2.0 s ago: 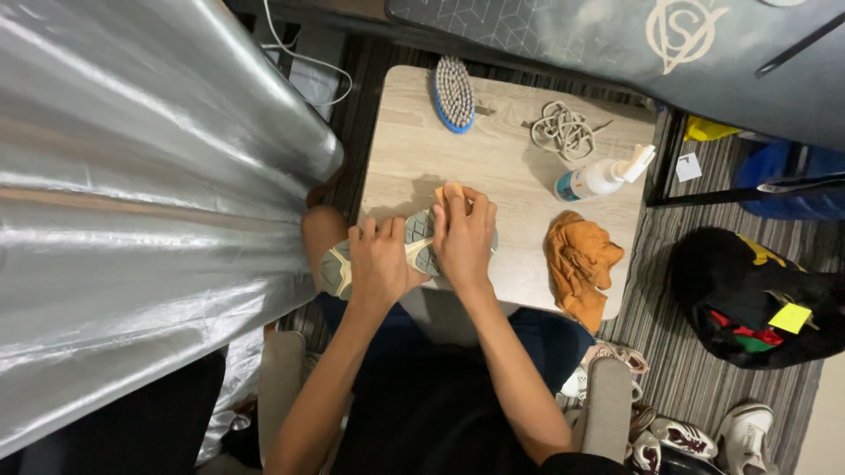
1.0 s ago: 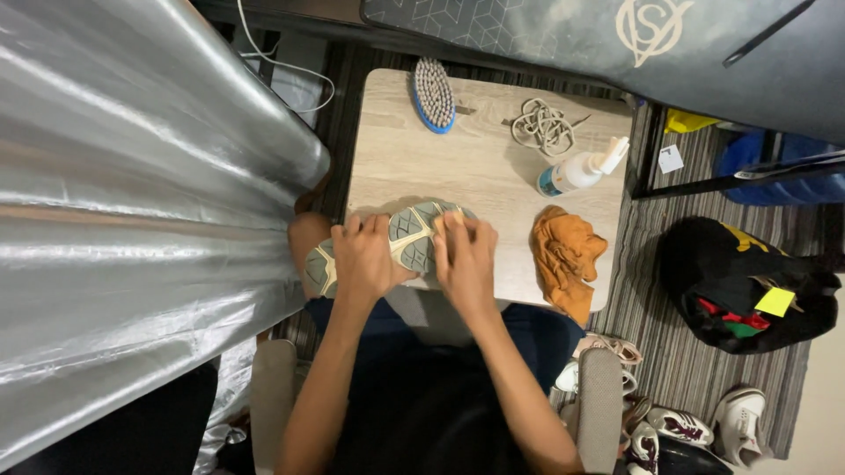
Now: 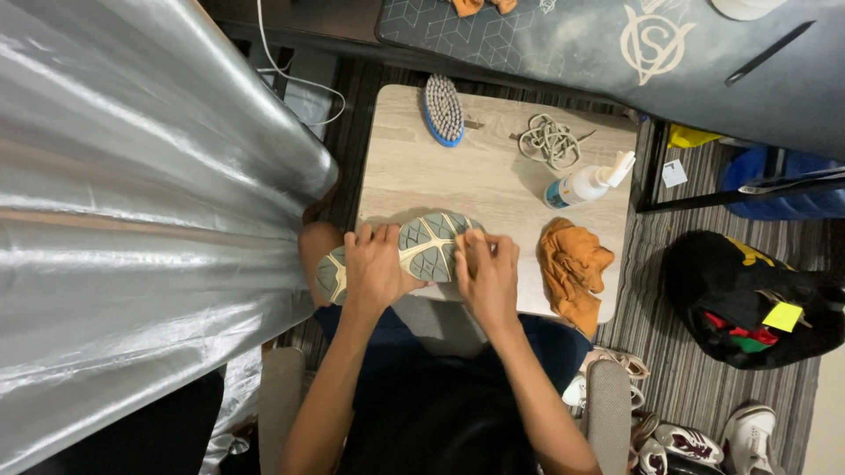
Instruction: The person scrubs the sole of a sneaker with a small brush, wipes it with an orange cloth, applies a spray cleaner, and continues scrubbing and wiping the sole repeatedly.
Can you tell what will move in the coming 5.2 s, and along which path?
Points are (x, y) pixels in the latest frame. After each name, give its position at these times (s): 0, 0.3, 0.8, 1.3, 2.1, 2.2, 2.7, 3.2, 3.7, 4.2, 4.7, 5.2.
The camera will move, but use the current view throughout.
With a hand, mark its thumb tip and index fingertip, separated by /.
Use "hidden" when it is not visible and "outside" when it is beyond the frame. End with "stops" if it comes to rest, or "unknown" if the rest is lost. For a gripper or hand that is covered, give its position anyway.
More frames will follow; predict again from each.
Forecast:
small wooden brush: (471, 247) (451, 209) (468, 236) (461, 219) (468, 234) (471, 242) (451, 209) (462, 231) (474, 253) (462, 228) (473, 260) (467, 239)
right hand: (459, 255)/(468, 239) (439, 216)/(445, 197) (455, 247)/(460, 229) (446, 231)/(450, 211) (460, 253)/(458, 227) (462, 261)/(461, 234) (444, 223)/(443, 200) (453, 246)/(453, 224) (467, 268)/(469, 243) (452, 241)/(453, 218) (465, 273)/(465, 252) (456, 253)/(457, 231)

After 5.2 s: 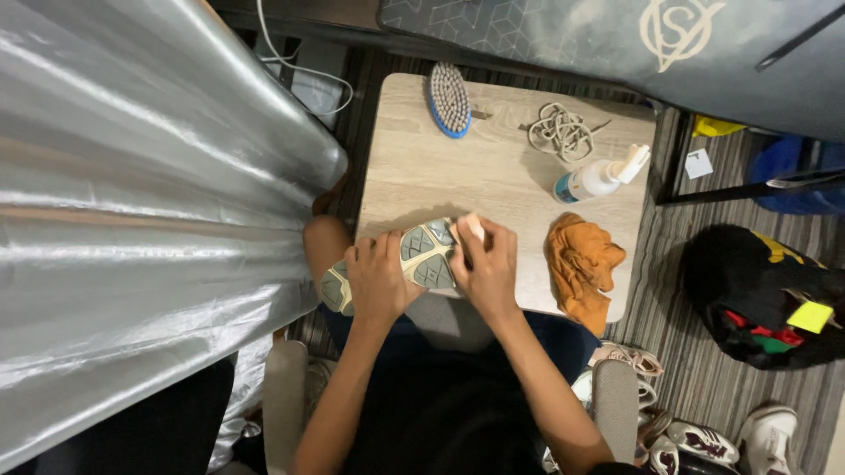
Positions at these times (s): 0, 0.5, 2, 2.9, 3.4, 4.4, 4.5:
small wooden brush: (471, 232) (458, 219) (449, 212) (483, 247) (472, 275) (462, 231) (465, 242)
left hand: (431, 277)/(399, 234) (429, 276)/(397, 236) (427, 279)/(398, 232) (424, 284)/(406, 241) (410, 297)/(403, 242) stops
right hand: (460, 247)/(461, 224) (449, 233)/(449, 211) (440, 226)/(442, 205) (475, 267)/(472, 257) (465, 297)/(463, 291) (459, 249)/(453, 245) (462, 263)/(453, 259)

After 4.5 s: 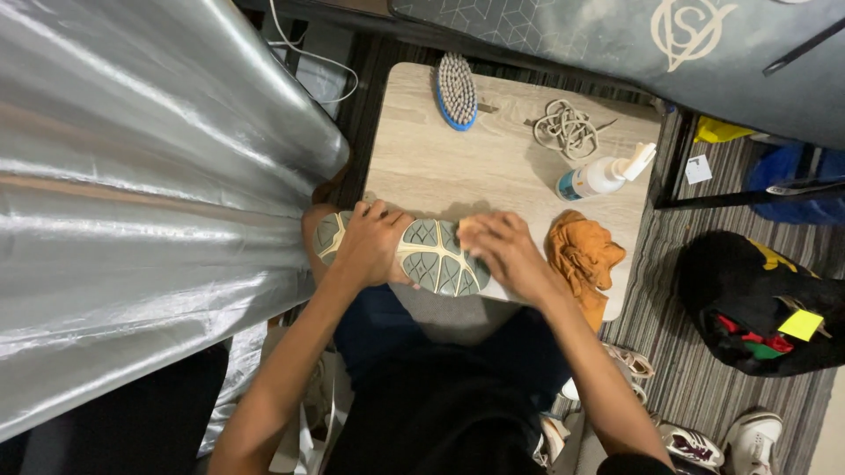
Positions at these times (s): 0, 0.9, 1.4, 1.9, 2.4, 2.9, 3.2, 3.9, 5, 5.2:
sneaker with grey and cream sole: (403, 249) (402, 249) (402, 248) (404, 249) (402, 249) (404, 253) (418, 268) (445, 278) stops
small wooden brush: (473, 231) (475, 248) (470, 220) (474, 238) (482, 255) (473, 224) (509, 270) (500, 255) (486, 260) (510, 249)
left hand: (413, 285)/(407, 232) (413, 278)/(407, 230) (414, 280)/(409, 229) (419, 284)/(409, 227) (414, 284)/(410, 228) (414, 286)/(407, 230) (437, 288)/(405, 244) (457, 308)/(427, 259) stops
right hand: (469, 252)/(459, 248) (468, 268)/(462, 259) (466, 238)/(461, 230) (467, 258)/(462, 252) (476, 277)/(470, 271) (464, 242)/(464, 233) (502, 273)/(507, 252) (482, 268)/(492, 250) (467, 270)/(478, 253) (496, 256)/(508, 243)

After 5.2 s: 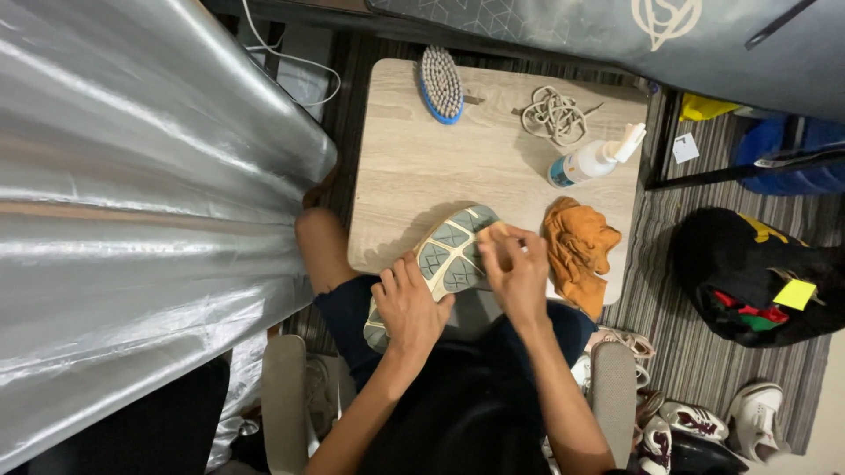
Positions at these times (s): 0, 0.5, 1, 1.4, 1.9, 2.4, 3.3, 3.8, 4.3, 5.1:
sneaker with grey and cream sole: (428, 272) (428, 272) (430, 272) (430, 271) (428, 271) (427, 270) (404, 255) (396, 257) (404, 255) (405, 254)
small wooden brush: (492, 237) (485, 243) (487, 246) (517, 237) (510, 240) (507, 244) (509, 226) stops
orange cloth: (580, 249) (580, 249) (580, 249) (580, 249) (580, 249) (580, 249) (580, 244) (473, 257) (421, 217) (449, 255)
left hand: (444, 300)/(410, 253) (444, 299)/(411, 251) (443, 298)/(410, 251) (444, 298)/(410, 252) (443, 301)/(407, 252) (442, 299)/(409, 249) (414, 280)/(387, 231) (414, 284)/(384, 233) (417, 283)/(388, 232) (420, 282)/(389, 229)
right hand: (482, 246)/(492, 232) (469, 252)/(481, 236) (468, 250)/(476, 238) (505, 233)/(515, 224) (496, 241)/(506, 228) (507, 233)/(509, 221) (542, 245)/(575, 229) (485, 240)/(486, 222) (417, 220)/(417, 202) (451, 229)/(455, 228)

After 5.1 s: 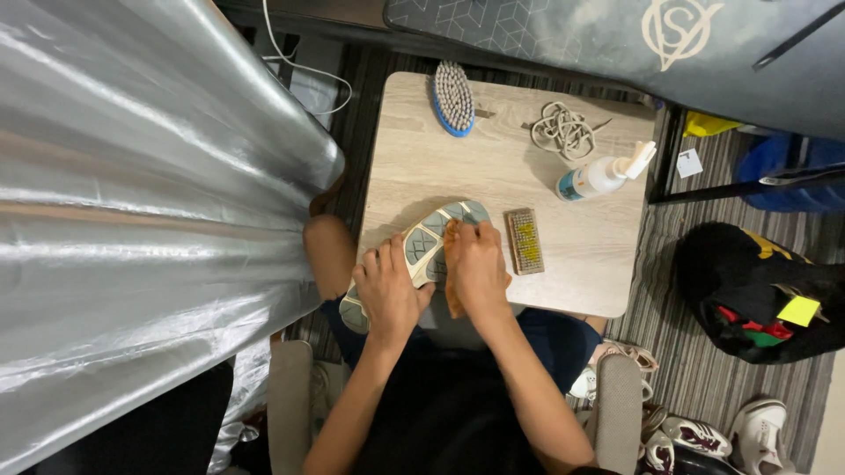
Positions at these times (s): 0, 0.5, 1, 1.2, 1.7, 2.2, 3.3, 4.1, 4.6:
orange cloth: (457, 264) (447, 264) (446, 270) (451, 272) (462, 276) (478, 282) (484, 286) (475, 293) (488, 289)
right hand: (459, 238)/(463, 238) (443, 217)/(443, 214) (443, 220)/(445, 221) (456, 228)/(453, 227) (470, 237)/(472, 234) (487, 226)/(494, 229) (468, 232)/(472, 236) (478, 251)/(480, 254) (505, 249)/(509, 248)

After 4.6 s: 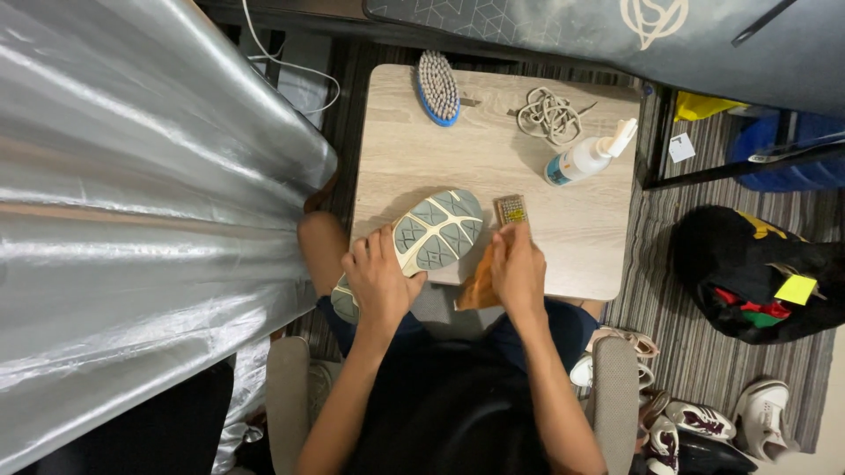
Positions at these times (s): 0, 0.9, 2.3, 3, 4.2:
orange cloth: (482, 280) (482, 278) (467, 267) (480, 285) (472, 281)
right hand: (497, 239)/(501, 238) (479, 235)/(478, 232) (477, 222)/(473, 220) (484, 257)/(483, 254) (479, 239)/(477, 237)

